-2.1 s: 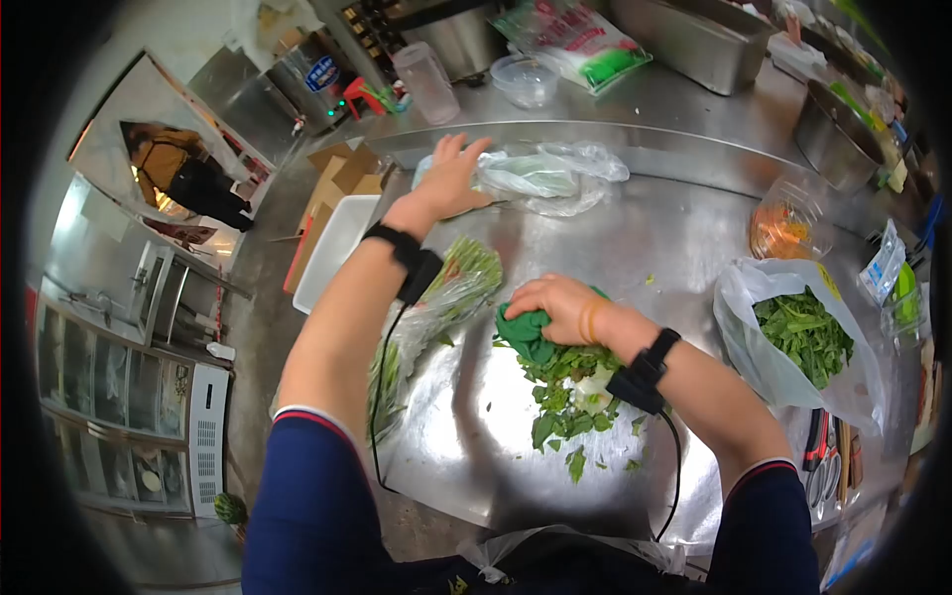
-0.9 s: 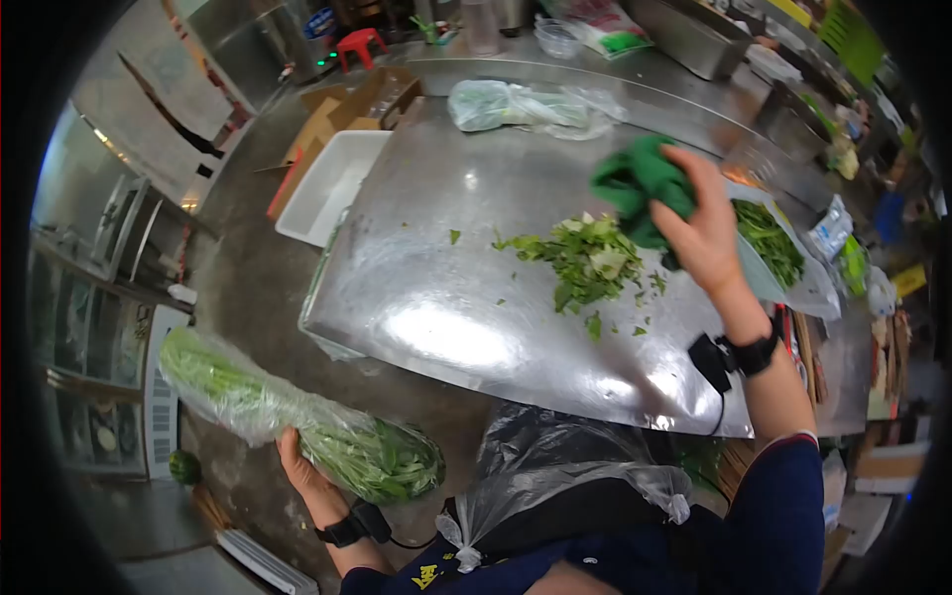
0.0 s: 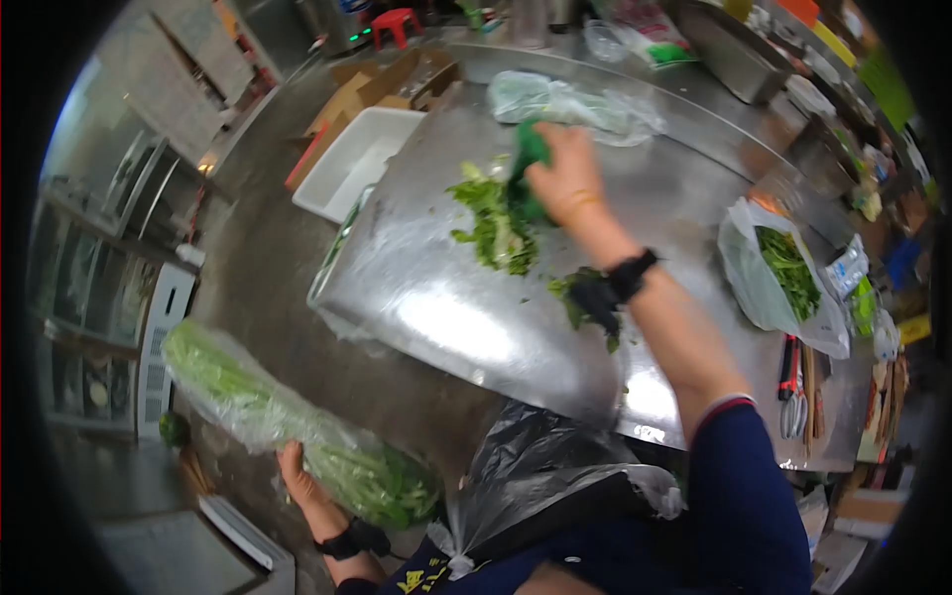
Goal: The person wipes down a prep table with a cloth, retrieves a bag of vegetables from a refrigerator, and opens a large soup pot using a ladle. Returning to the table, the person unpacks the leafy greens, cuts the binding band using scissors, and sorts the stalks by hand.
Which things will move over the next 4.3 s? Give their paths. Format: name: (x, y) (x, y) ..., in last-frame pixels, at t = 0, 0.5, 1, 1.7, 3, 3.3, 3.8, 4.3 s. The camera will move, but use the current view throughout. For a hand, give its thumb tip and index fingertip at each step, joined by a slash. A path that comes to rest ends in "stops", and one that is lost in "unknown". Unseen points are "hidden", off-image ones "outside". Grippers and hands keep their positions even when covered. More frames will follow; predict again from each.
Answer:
green cloth: (528, 164) (676, 381) (502, 247) (509, 332) (511, 203) (418, 203) (481, 231) (390, 209)
long clear bag of celery: (297, 427) (312, 412) (305, 419) (307, 418) (597, 335) stops
pile of leaf scraps: (495, 220) (486, 228) (459, 206) (433, 206) (417, 206) (334, 220) (283, 253) (283, 253)
left hand: (292, 439)/(293, 420) (306, 426)/(310, 402) (300, 433)/(295, 411) (310, 437)/(300, 407) (406, 250)/(352, 223) (353, 239)/(317, 236) (305, 248)/(306, 241) (299, 246)/(301, 242)
right hand: (538, 163)/(541, 123) (671, 422)/(691, 372) (485, 255)/(492, 217) (484, 344)/(472, 320) (471, 208)/(458, 156) (379, 214)/(366, 174) (443, 232)/(427, 202) (352, 189)/(357, 168)

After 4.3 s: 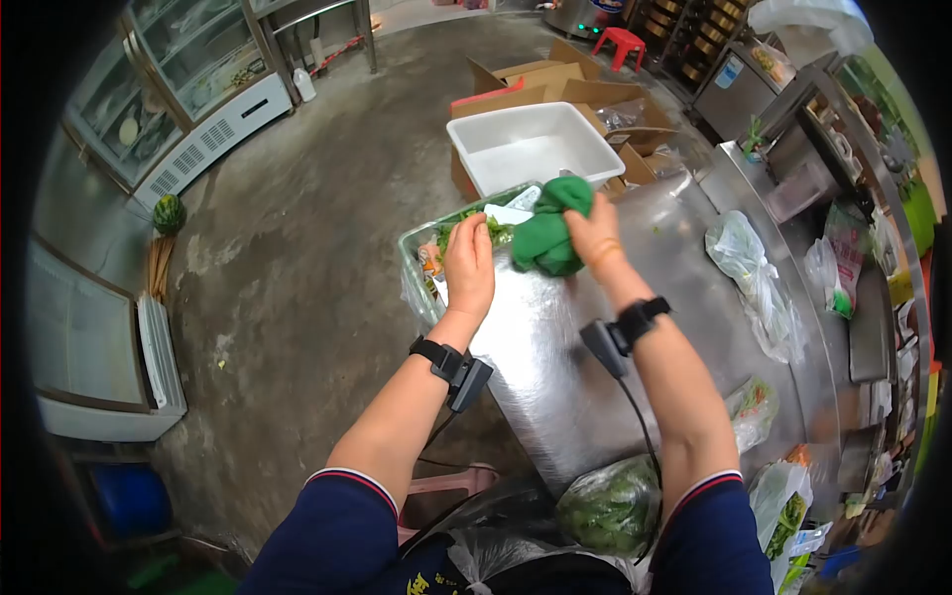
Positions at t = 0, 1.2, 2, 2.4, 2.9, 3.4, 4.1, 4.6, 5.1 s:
green cloth: (550, 231) (816, 286) (698, 509) (785, 422) (785, 422) (785, 422) hidden hidden hidden
long clear bag of celery: (637, 491) (637, 491) (629, 406) (712, 342) (709, 306) (709, 306) (709, 306) hidden hidden
left hand: (483, 225)/(483, 218) (513, 237)/(499, 225) (706, 459)/(732, 420) (728, 449)/(772, 434) (595, 520)/(607, 479) (582, 528)/(582, 506) (371, 516)/(371, 505) unknown
right hand: (569, 210)/(586, 193) (874, 407)/(894, 371) (763, 563)/(768, 537) (765, 539)/(781, 516) (620, 569)/(624, 550) (571, 507)/(572, 485) (501, 456)/(536, 409) unknown

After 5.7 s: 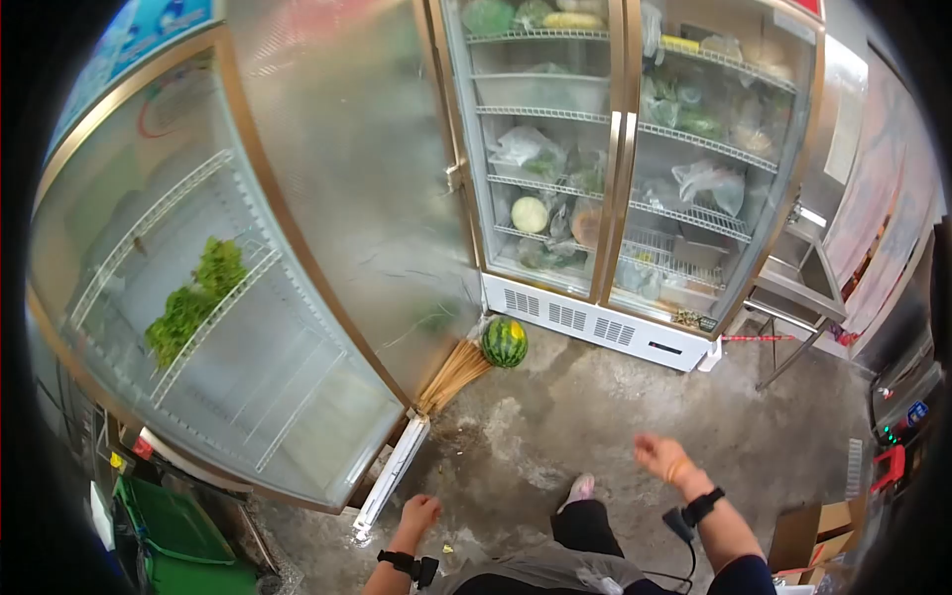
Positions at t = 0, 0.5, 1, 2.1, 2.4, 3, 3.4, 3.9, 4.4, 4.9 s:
glass refrigerator door: (538, 141) (534, 144) (525, 136) (380, 187) stops
white plastic bag with yellow label: (521, 147) (521, 147) (521, 147) (530, 145) (553, 154) (545, 165) (518, 185) (497, 223) (476, 239) (479, 243)
small clear bag of leafy greens: hidden hidden hidden (529, 150) (529, 150) (529, 150) (529, 150) (529, 150) (556, 147) (575, 142)
left hand: (435, 498)/(436, 506) (486, 354)/(487, 361) (542, 223)/(545, 229) (423, 313)/(433, 321) (481, 272)/(479, 285) (530, 164)/(540, 171) (502, 182)/(506, 188) (487, 224)/(493, 231) (477, 240)/(482, 246) (476, 246)/(482, 253)
right hand: (635, 449)/(637, 438) (603, 184)/(617, 172) (583, 208)/(589, 194) (543, 136)/(543, 139) (572, 157)/(566, 157) (559, 172)/(557, 171) (540, 158)/(536, 158) (531, 158)/(533, 142) (559, 145)/(560, 140) (590, 128)/(589, 128)

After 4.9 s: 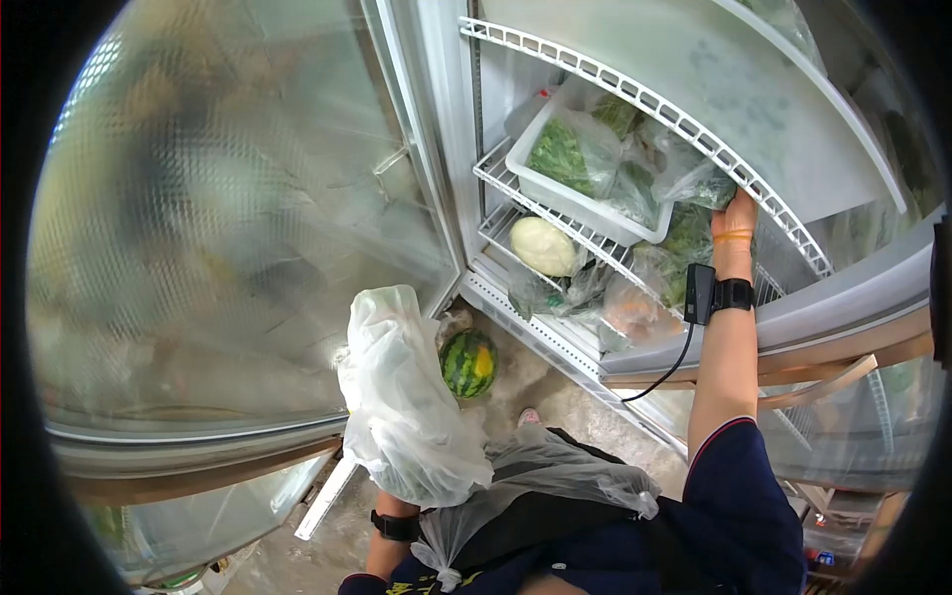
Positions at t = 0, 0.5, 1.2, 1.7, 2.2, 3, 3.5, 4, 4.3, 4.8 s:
glass refrigerator door: (245, 231) (245, 231) (245, 231) (245, 231) (229, 201) (391, 195) (650, 272) hidden hidden hidden
white plastic bag with yellow label: (409, 399) (429, 393) (407, 426) (404, 475) (461, 583) outside hidden hidden hidden hidden
small clear bag of leafy greens: (693, 176) (619, 169) (607, 214) (607, 214) (607, 214) (607, 214) hidden hidden hidden hidden
small white tray of greens: (592, 167) (592, 167) (573, 170) (575, 185) (575, 185) (575, 185) hidden hidden hidden hidden
left hand: (395, 439)/(412, 421) (407, 411)/(425, 393) (390, 435)/(410, 415) (309, 481)/(281, 435) (154, 408)/(158, 388) outside/(523, 593) (781, 445)/(761, 433) (761, 489)/(757, 472) outside unknown
right hand: (741, 169)/(736, 160) (593, 203)/(598, 169) (637, 227)/(636, 228) (499, 387)/(471, 384) (500, 534)/(494, 469) outside outside outside unknown

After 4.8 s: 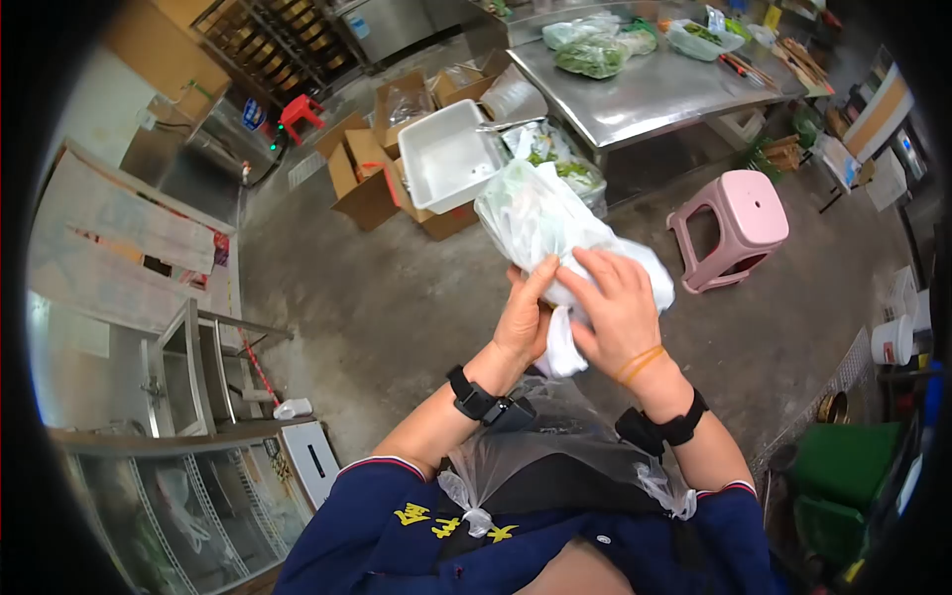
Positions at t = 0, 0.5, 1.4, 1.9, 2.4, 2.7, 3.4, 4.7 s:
white plastic bag with yellow label: (565, 245) (636, 92) (639, 63) (635, 72) (636, 68) (634, 75) (634, 50) (624, 94)
left hand: (548, 255)/(547, 237) (632, 80)/(623, 71) (630, 48)/(628, 47) (616, 66)/(613, 70) (624, 58)/(621, 61) (604, 67)/(608, 71) (602, 53)/(596, 58) (577, 89)/(580, 91)
right hand: (578, 314)/(572, 270) (646, 68)/(638, 80) (636, 61)/(634, 62) (639, 61)/(638, 60) (634, 60)/(628, 59) (639, 62)/(633, 57) (671, 39)/(666, 34) (649, 45)/(637, 46)

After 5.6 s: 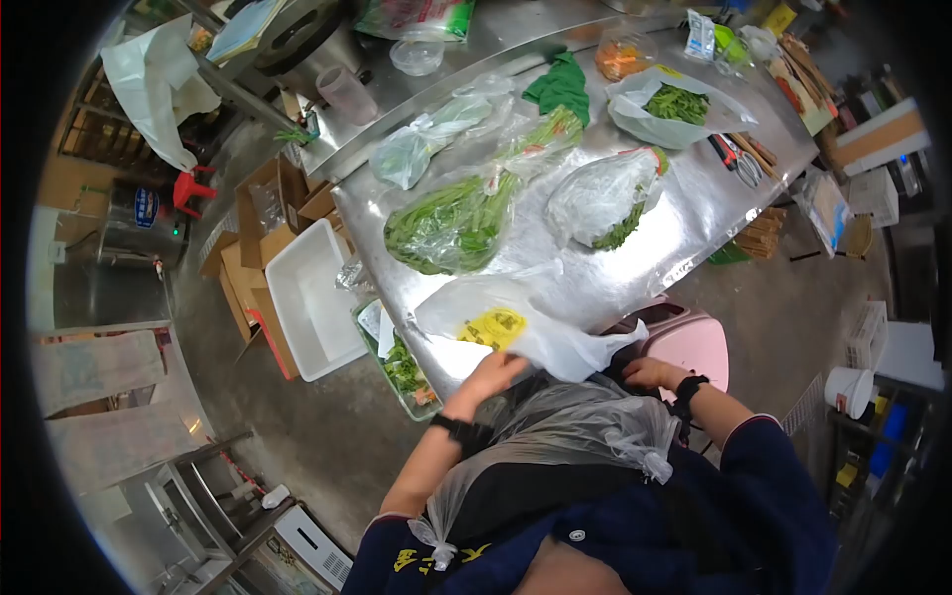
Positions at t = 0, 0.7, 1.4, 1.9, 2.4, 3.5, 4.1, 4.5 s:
pink plastic stool: (684, 345) (687, 330) (683, 348) (697, 324) (686, 345) hidden hidden hidden
translucent plastic cup: (347, 95) (347, 95) (347, 95) (347, 95) (347, 95) (347, 95) (286, 202) (265, 526)
left hand: (521, 355)/(520, 356) (505, 412)/(502, 406) unknown
right hand: (626, 379)/(621, 371) (657, 372)/(656, 353) (658, 361)/(670, 361) (652, 354)/(650, 340) (674, 350)/(673, 345) (370, 87)/(375, 67) (254, 205)/(254, 155) (266, 551)/(225, 522)

